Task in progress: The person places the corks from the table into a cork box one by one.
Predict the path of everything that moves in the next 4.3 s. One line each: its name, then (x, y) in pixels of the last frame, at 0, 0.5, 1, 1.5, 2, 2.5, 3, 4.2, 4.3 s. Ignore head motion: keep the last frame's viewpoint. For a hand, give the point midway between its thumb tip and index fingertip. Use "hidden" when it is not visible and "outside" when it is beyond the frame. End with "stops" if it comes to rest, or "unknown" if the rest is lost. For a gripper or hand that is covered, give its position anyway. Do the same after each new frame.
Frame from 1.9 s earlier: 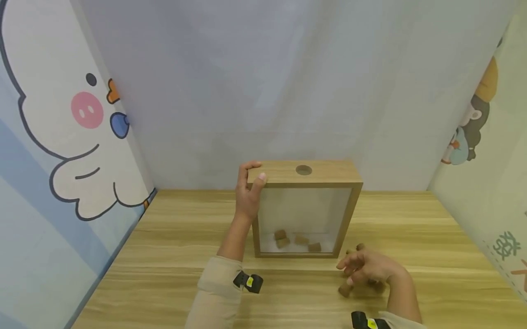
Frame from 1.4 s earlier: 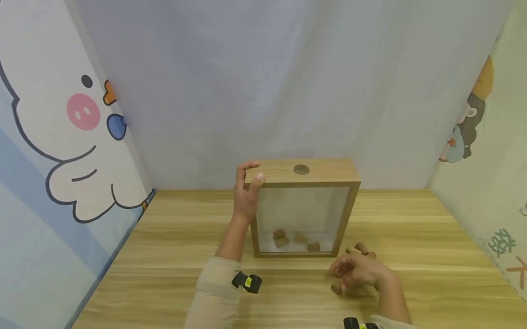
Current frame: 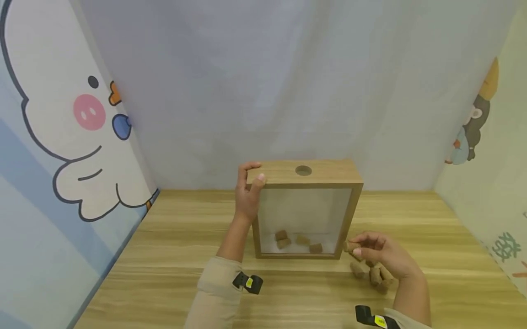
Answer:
brown cork: (352, 247) (354, 217) (364, 188) (337, 149) (308, 158) (302, 241) stops
right hand: (344, 242) (348, 215) (359, 183) (333, 146) (302, 154) (304, 153) (343, 175) (359, 230) (359, 231)

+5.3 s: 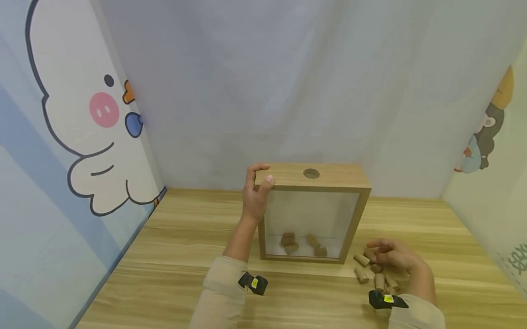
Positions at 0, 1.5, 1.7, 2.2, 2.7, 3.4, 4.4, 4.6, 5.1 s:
brown cork: (371, 254) (383, 220) (387, 213) (385, 191) (361, 170) (279, 249) stops
right hand: (362, 248) (370, 217) (373, 208) (374, 193) (351, 173) (315, 163) (366, 216) (362, 225) (362, 239)

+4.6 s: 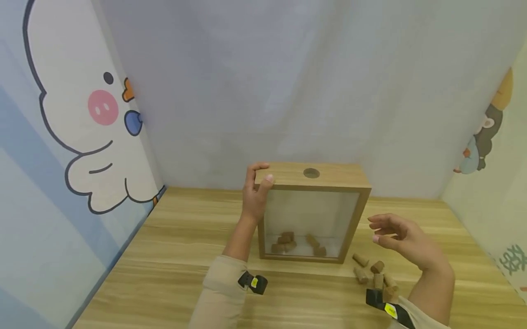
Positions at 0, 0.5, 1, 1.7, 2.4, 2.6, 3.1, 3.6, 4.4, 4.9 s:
light tan cork: (361, 260) (361, 260) (361, 260) (363, 256) (372, 235) (372, 228) (378, 214) (382, 184) (323, 157) (309, 163)
right hand: (361, 224) (360, 239) (354, 246) (356, 251) (362, 229) (362, 223) (366, 210) (370, 183) (318, 158) (305, 163)

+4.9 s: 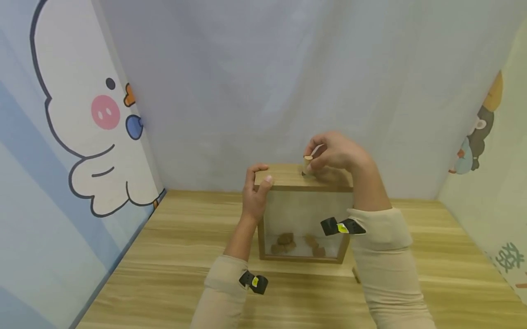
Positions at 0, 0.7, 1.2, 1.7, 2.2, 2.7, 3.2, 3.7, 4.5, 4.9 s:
light tan cork: (307, 164) (326, 247) stops
dark brown cork: (364, 250) (364, 250) (364, 250) (364, 250) (364, 250) (359, 247) (363, 246) (370, 232) (382, 191) (363, 169)
right hand: (304, 164) (341, 183) (360, 206) (360, 223) (356, 235) (355, 247) (358, 246) (359, 230) (373, 190) (355, 170)

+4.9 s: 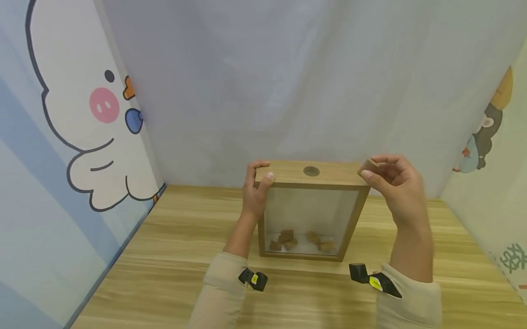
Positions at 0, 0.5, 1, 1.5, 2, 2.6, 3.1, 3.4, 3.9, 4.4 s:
dark brown cork: (368, 168) (330, 165) (316, 162) (327, 237) stops
right hand: (359, 169) (323, 165) (311, 162) (327, 172) (353, 199) (361, 226) (374, 244) (382, 255) (383, 280) (381, 282)

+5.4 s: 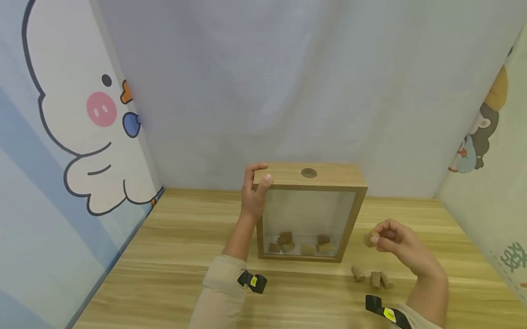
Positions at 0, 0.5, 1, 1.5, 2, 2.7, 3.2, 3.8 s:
brown cork: (371, 239) (362, 214) (363, 193) (345, 165) (314, 165) (300, 236) stops
right hand: (364, 233) (356, 211) (356, 193) (340, 164) (309, 164) (314, 164) (338, 191) (356, 222)

